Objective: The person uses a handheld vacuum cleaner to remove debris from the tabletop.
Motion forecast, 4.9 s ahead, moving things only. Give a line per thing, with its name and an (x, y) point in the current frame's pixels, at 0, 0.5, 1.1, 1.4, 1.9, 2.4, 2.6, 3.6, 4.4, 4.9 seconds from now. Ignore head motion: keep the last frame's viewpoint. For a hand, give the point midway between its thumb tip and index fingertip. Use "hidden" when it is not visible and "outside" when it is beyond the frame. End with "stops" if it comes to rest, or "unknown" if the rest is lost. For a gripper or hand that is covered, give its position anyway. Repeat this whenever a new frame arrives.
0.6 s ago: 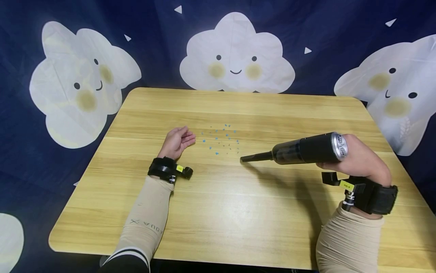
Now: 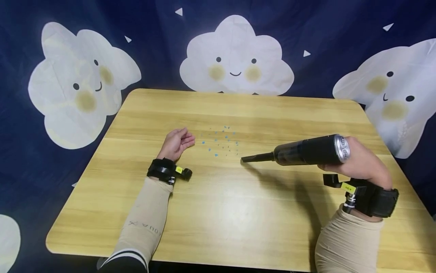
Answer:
black handheld vacuum cleaner: (307, 152) (312, 138) (284, 128) (277, 132) (274, 134) (275, 134) (275, 134) (270, 135) stops
right hand: (320, 161) (328, 151) (299, 141) (293, 144) (291, 146) (291, 145) (291, 146) (285, 147) stops

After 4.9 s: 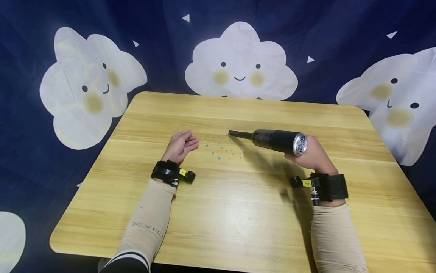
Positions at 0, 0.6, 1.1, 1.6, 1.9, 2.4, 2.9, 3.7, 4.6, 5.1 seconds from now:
black handheld vacuum cleaner: (273, 140) (272, 141) (272, 141) (271, 141) (269, 142) (266, 142) (265, 142) (263, 142) (258, 142) (257, 142)
right hand: (287, 151) (287, 152) (286, 152) (285, 153) (283, 153) (281, 153) (279, 153) (277, 153) (271, 153) (270, 153)

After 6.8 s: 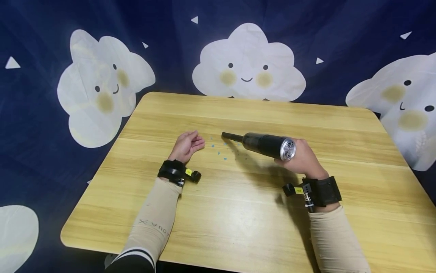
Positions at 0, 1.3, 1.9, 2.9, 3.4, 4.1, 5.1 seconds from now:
black handheld vacuum cleaner: (264, 144) (267, 145) (266, 146) (267, 146) (272, 144) (285, 141) (289, 143)
right hand: (277, 155) (282, 157) (281, 158) (282, 157) (287, 155) (301, 153) (307, 155)

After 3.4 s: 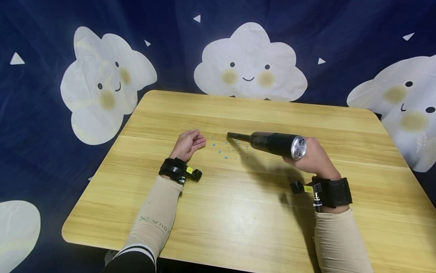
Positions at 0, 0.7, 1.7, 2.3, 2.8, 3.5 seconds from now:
black handheld vacuum cleaner: (272, 143) (286, 141) (290, 142) stops
left hand: (198, 131) (198, 131) (198, 131) (212, 146) (205, 132) (201, 125)
right hand: (287, 155) (302, 153) (307, 155) stops

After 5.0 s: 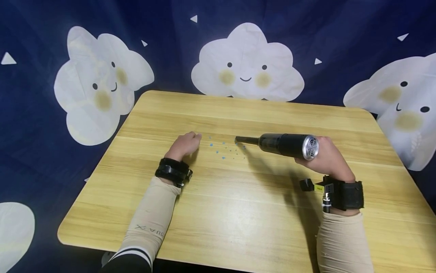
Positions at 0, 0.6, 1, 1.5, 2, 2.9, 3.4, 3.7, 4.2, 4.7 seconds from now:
black handheld vacuum cleaner: (281, 144) (283, 144) (286, 143) (289, 143) (288, 145) (287, 146) (286, 146) (287, 146) (289, 145) (293, 145)
right hand: (300, 155) (302, 155) (304, 155) (306, 156) (306, 156) (304, 157) (305, 157) (305, 157) (307, 156) (311, 157)

